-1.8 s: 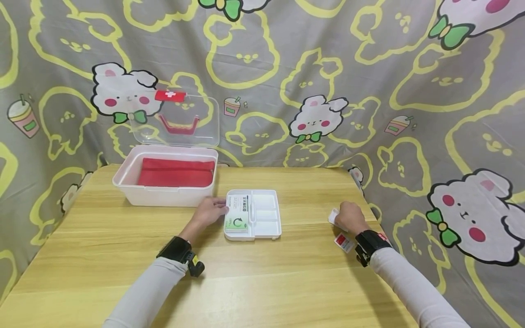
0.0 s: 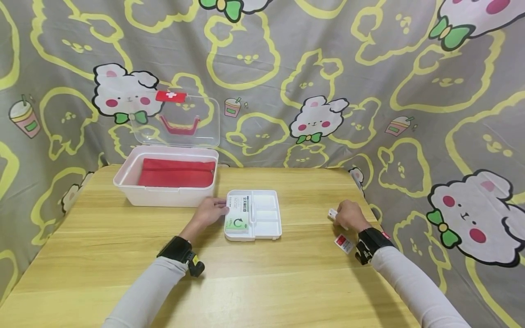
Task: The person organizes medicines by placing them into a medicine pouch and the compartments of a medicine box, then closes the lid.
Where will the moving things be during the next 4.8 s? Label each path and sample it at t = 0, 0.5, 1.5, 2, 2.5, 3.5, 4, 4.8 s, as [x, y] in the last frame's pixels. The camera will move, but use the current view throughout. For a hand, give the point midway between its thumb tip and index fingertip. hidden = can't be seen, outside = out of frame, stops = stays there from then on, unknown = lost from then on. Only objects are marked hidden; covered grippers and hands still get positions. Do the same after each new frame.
small white gauze packet: [333, 214] [325, 207] [271, 198] [263, 198] stops
right hand: [339, 223] [330, 216] [277, 199] [267, 201] [265, 201] [261, 201] [261, 202] [265, 199]

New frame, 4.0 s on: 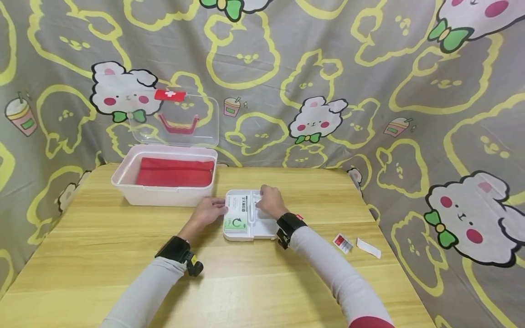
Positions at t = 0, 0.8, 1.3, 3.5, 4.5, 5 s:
right hand: [260, 202] [264, 198] [299, 188] unknown

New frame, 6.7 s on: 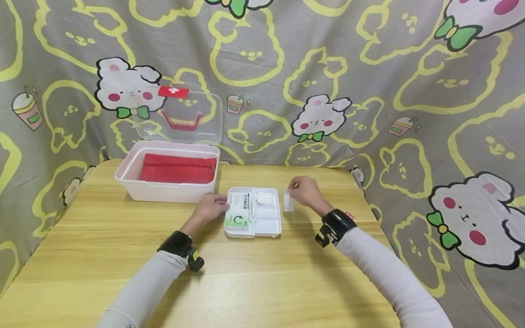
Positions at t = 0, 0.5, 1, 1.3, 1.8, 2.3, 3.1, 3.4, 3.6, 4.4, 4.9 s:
white adhesive bandage strip: [288, 200] [272, 206] [264, 210] [264, 210] [265, 210] [262, 211] [260, 213] [260, 214] [260, 213] [267, 214] [267, 214]
right hand: [293, 193] [275, 199] [266, 204] [265, 202] [266, 204] [262, 207] [260, 214] [260, 215] [260, 214] [297, 198] [329, 215]

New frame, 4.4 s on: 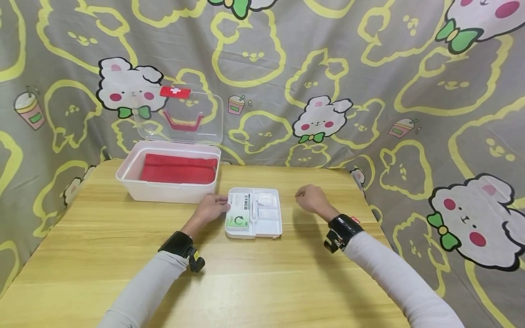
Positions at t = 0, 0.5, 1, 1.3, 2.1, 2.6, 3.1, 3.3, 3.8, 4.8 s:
red and gray sachet: [344, 241] [344, 241] [344, 241] [344, 244] [334, 239] [323, 232] [294, 218] [282, 216] [271, 226] [266, 230]
right hand: [298, 199] [329, 216] [342, 233] [348, 233] [339, 221] [327, 215] [297, 207] [284, 206] [269, 217] [264, 232]

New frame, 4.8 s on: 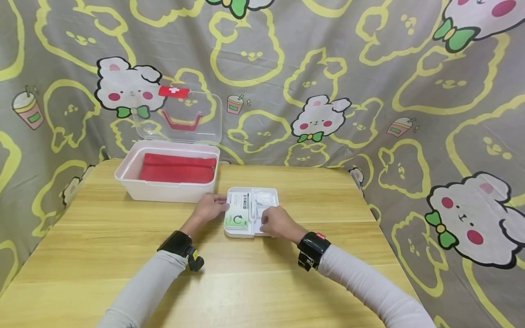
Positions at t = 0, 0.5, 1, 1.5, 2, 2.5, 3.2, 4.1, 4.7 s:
left hand: [226, 203] [226, 203] [226, 203] [226, 203] [226, 203] [226, 202] [229, 196] [258, 207] [254, 207]
right hand: [263, 231] [262, 230] [266, 216] [280, 201] [279, 205] stops

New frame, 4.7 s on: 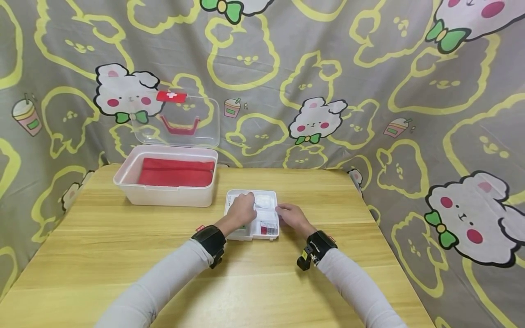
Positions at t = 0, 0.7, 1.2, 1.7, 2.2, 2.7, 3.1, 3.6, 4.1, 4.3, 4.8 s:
small white gauze packet: [262, 200] [264, 187] [244, 151] [193, 143] [172, 149] [171, 149] [173, 151] [172, 153] stops
white adhesive bandage strip: [266, 216] [266, 202] [242, 163] [192, 154] [169, 157] [166, 161] [169, 163] [168, 165] stops
red and gray sachet: [269, 231] [268, 215] [242, 176] [194, 164] [170, 167] [165, 173] [167, 176] [167, 178] stops
white compartment tray: [252, 215] [251, 201] [228, 163] [179, 153] [156, 157] [152, 160] [156, 162] [155, 164] stops
left hand: [253, 210] [248, 196] [222, 156] [173, 144] [151, 147] [146, 151] [148, 154] [147, 156] [148, 161] stops
right hand: [278, 208] [278, 208] [266, 205] [230, 185] [214, 177] stops

